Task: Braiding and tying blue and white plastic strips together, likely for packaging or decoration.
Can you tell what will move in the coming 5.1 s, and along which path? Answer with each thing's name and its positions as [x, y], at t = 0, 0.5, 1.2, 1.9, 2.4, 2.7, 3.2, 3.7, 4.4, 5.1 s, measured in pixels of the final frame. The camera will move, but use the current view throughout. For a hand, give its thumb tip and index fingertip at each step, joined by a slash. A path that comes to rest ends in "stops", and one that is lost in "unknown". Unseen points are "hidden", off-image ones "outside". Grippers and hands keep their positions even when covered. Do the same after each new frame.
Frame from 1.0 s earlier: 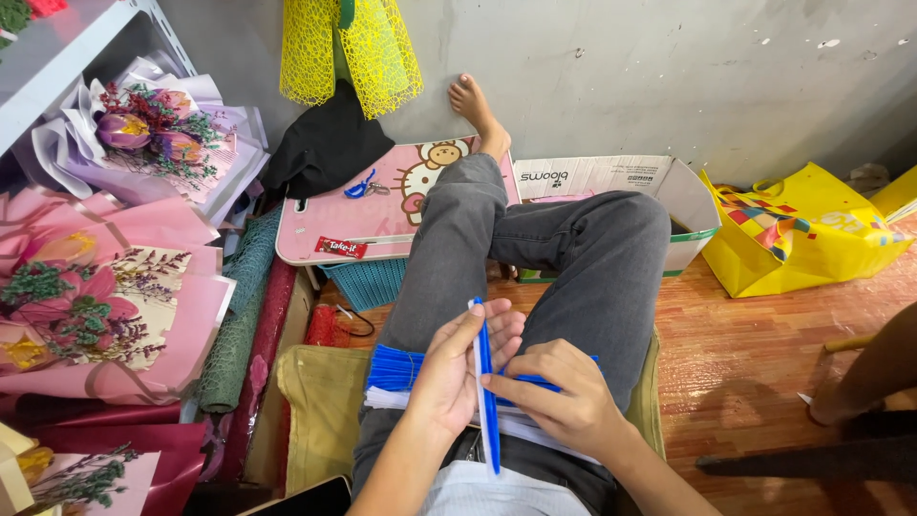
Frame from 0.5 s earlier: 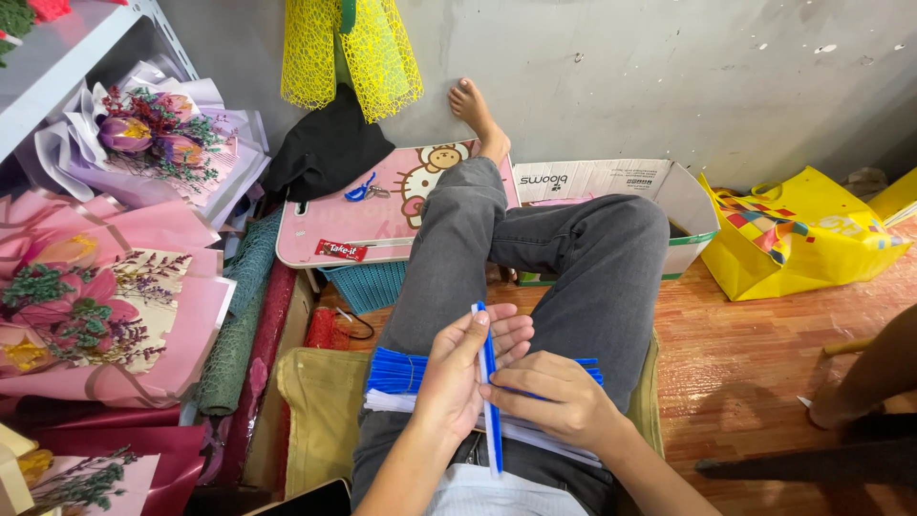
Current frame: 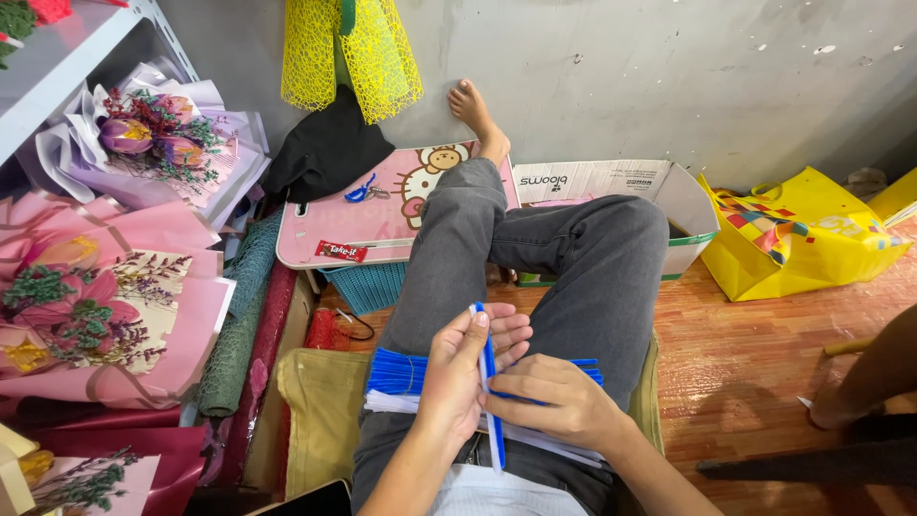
bunch of blue and white strips: [489, 387] [503, 350] [515, 333] [504, 345] [513, 338] [516, 340] [516, 337] [525, 339] [496, 337] [520, 349]
left hand: [482, 309]/[513, 312] [504, 313]/[533, 314] [501, 318]/[542, 321] [485, 316]/[509, 337] [498, 331]/[532, 329] [510, 331]/[531, 344] [503, 324]/[537, 334] [531, 342]/[550, 348] [463, 322]/[475, 340] [468, 323]/[480, 347]
right hand: [501, 404]/[484, 402] [501, 377]/[506, 379] [514, 358]/[523, 366] [510, 361]/[511, 358] [518, 359]/[528, 359] [518, 359]/[529, 357] [521, 360]/[529, 357] [523, 353]/[525, 355] [518, 350]/[518, 342] [531, 358]/[525, 371]

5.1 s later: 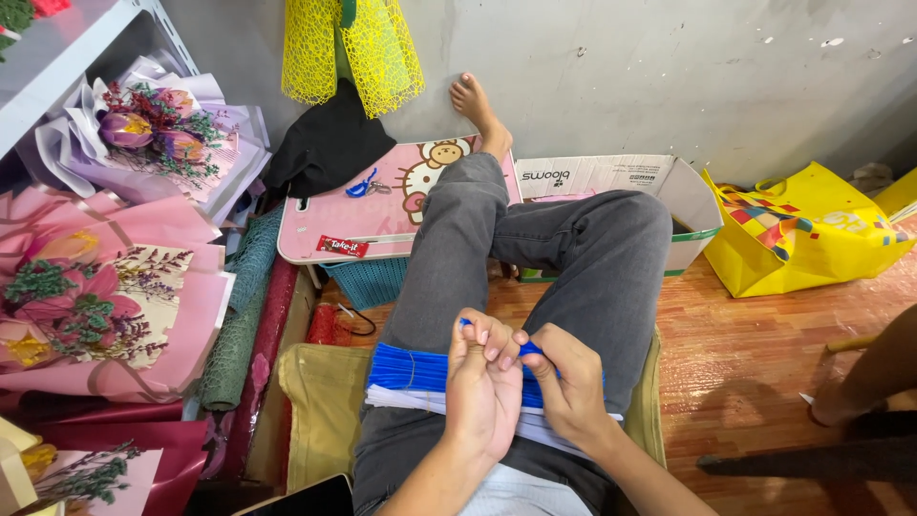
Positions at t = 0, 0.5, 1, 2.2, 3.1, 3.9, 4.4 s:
bunch of blue and white strips: [521, 345] [509, 331] [510, 335] [533, 335] [502, 319] [514, 319] [523, 327]
left hand: [469, 319]/[482, 343] [485, 317]/[499, 313] [536, 329]/[548, 332] [557, 355]/[547, 352] [518, 317]/[531, 316] [497, 308]/[532, 307] [503, 318]/[534, 313]
right hand: [533, 355]/[527, 367] [542, 342]/[547, 372] [552, 334]/[565, 371] [550, 333]/[536, 323] [537, 339]/[538, 328] [532, 333]/[533, 324] [541, 337]/[541, 324]

